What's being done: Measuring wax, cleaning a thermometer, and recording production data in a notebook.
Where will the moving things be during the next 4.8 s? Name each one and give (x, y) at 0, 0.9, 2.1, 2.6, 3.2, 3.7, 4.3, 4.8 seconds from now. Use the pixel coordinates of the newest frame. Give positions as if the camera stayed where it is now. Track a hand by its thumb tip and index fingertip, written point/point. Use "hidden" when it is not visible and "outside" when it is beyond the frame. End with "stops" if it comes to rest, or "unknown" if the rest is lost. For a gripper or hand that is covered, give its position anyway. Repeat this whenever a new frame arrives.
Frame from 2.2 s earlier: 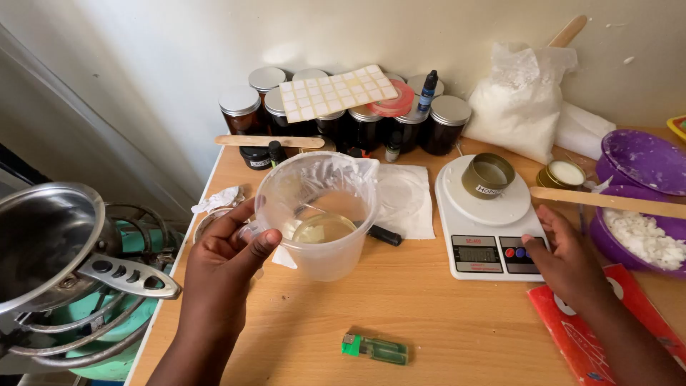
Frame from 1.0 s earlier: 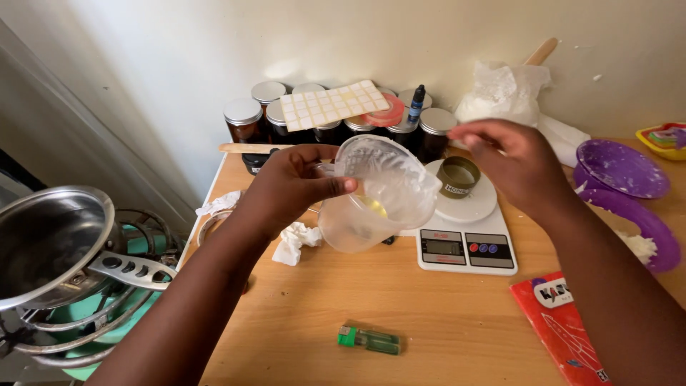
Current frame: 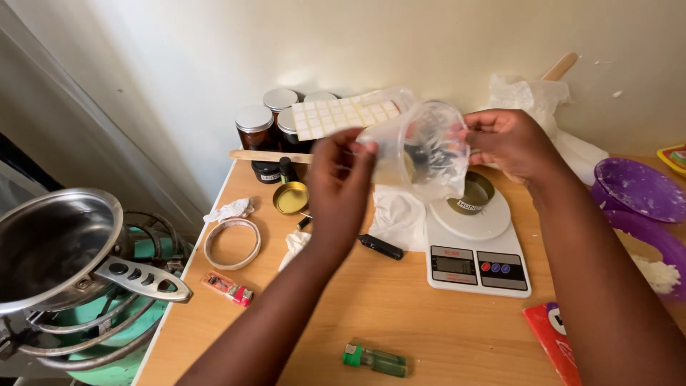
clear plastic measuring jug: (413, 150) (434, 138) (458, 116) (457, 114) (461, 112) (465, 109) (467, 108) (475, 104)
left hand: (373, 144)/(361, 133) (454, 189)/(444, 172) (467, 165)/(470, 145) stops
right hand: (458, 136)/(454, 124) (484, 133)/(477, 124) (503, 126)/(498, 119) (502, 127)/(499, 120) (503, 126)/(505, 118) (506, 125)/(506, 116) (507, 124)/(512, 120) (514, 125)/(519, 127)

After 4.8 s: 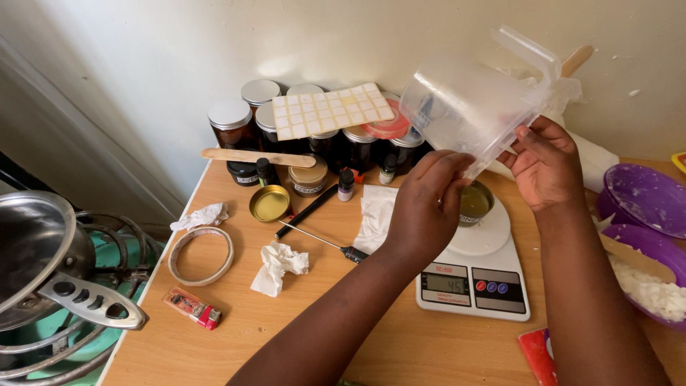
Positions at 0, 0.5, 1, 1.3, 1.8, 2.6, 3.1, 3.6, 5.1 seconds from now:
clear plastic measuring jug: (475, 106) (492, 109) (501, 107) (509, 107) (528, 124) (530, 111) (529, 106) (528, 106) (519, 113)
left hand: (461, 177)/(472, 159) (450, 183)/(466, 166) (444, 186)/(462, 171) (438, 182)/(455, 174) (434, 197)/(461, 179) (432, 189)/(454, 179) (435, 178)/(454, 170) (434, 178)/(451, 173) (430, 180)/(447, 172)
right hand: (518, 130)/(524, 132) (535, 146)/(536, 129) (572, 137)/(555, 109) (557, 138)/(550, 97) (590, 140)/(535, 108) (601, 161)/(565, 85) (586, 131)/(565, 84) (587, 132)/(558, 82) (567, 124)/(532, 93)

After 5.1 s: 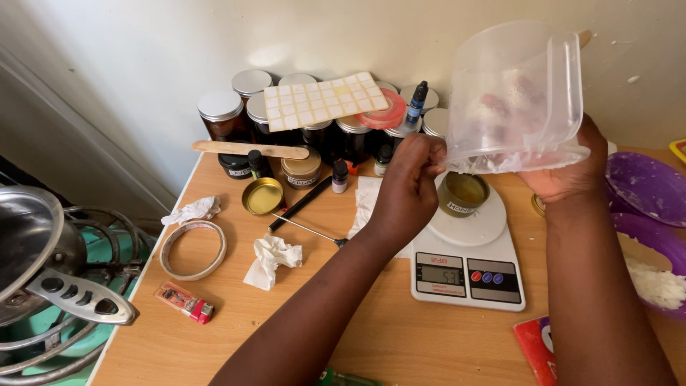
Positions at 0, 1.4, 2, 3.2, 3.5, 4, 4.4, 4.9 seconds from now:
clear plastic measuring jug: (516, 100) (514, 97) (514, 97) (514, 97) (514, 98) (518, 98) (498, 92) (493, 94)
right hand: (565, 110)/(530, 79) (564, 108)/(532, 73) (564, 112)/(531, 73) (559, 107)/(527, 77) (566, 111)/(525, 76) (569, 108)/(538, 75) (580, 93)/(538, 73) (582, 93)/(550, 88)

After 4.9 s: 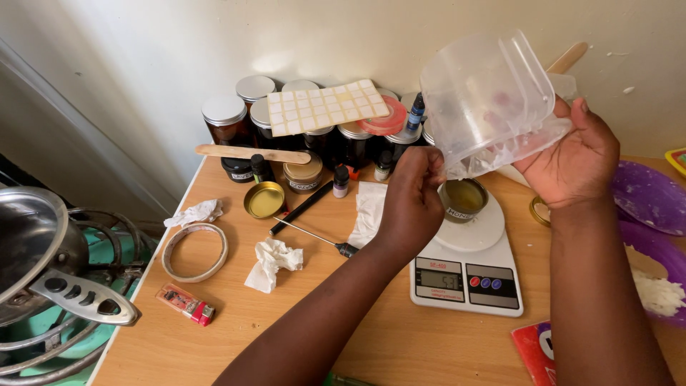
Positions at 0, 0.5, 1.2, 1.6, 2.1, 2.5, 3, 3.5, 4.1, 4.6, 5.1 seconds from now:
right hand: (576, 103)/(546, 98) (574, 104)/(554, 103) (575, 106)/(558, 106) (573, 106)/(557, 106) (573, 106)/(557, 106) (574, 105)/(534, 87) (575, 106)/(532, 84) (574, 104)/(536, 90) (570, 107)/(554, 104) (570, 107)/(553, 104) (570, 106)/(544, 96)

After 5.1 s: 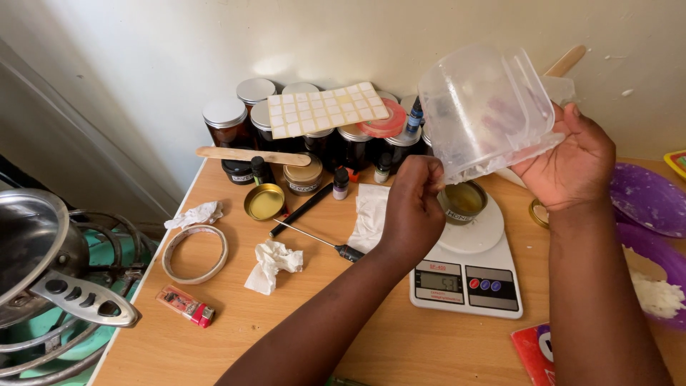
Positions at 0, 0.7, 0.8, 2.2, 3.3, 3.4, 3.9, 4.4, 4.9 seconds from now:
clear plastic measuring jug: (488, 113) (466, 99) (461, 101) (422, 118) (376, 111) (335, 112) (149, 142) (107, 134) (169, 173)
roll of tape: (195, 254) (195, 254) (195, 254) (195, 254) (195, 254) (195, 254) (195, 254) (195, 259) (243, 313)
small crumpled tissue: (194, 216) (194, 216) (194, 216) (194, 216) (194, 216) (194, 216) (194, 216) (187, 227) (239, 274)
left hand: (420, 198)/(436, 187) (425, 184)/(432, 175) (424, 186)/(432, 176) (431, 185)/(418, 175) (358, 143)/(328, 144) (306, 147)/(280, 142) (86, 151)/(83, 156) (58, 143)/(51, 152) (120, 167)/(109, 169)
right hand: (568, 109)/(543, 99) (572, 110)/(532, 93) (571, 110)/(553, 106) (568, 109)/(519, 94) (574, 106)/(525, 91) (577, 106)/(528, 88) (310, 193)/(303, 171) (199, 234)/(191, 234) (246, 281)/(239, 274)

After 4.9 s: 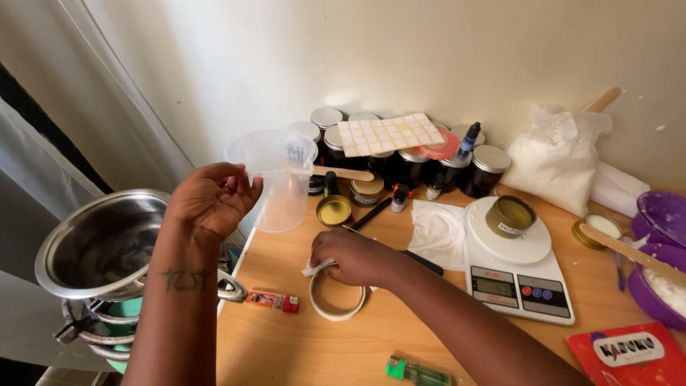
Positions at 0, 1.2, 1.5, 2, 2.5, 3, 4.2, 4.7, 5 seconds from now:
clear plastic measuring jug: (274, 178) (288, 186) stops
black probe thermometer: (423, 263) (423, 263) (423, 263) (423, 263) (411, 268) (390, 309) stops
flat white paper napkin: (437, 233) (437, 233) (437, 233) (437, 233) (432, 229) (424, 289) (430, 291) stops
gold tin lid: (333, 210) (333, 210) (333, 210) (333, 210) (333, 210) (335, 208) (436, 251) (512, 202) (515, 207)
left hand: (243, 171)/(230, 173) (395, 240)/(398, 230) (405, 264)/(407, 242) (365, 286)/(354, 294) (368, 299)/(356, 292) (342, 238)/(347, 212) (418, 246)/(415, 254) (387, 272)/(388, 253) (378, 280)/(383, 266)
right hand: (325, 274)/(318, 267) (502, 202)/(498, 197) (436, 254)/(431, 246) (429, 260)/(421, 258) (424, 261)/(420, 265) (420, 287)/(415, 306) (428, 279)/(437, 223) (495, 207)/(503, 173) (502, 213)/(503, 184)

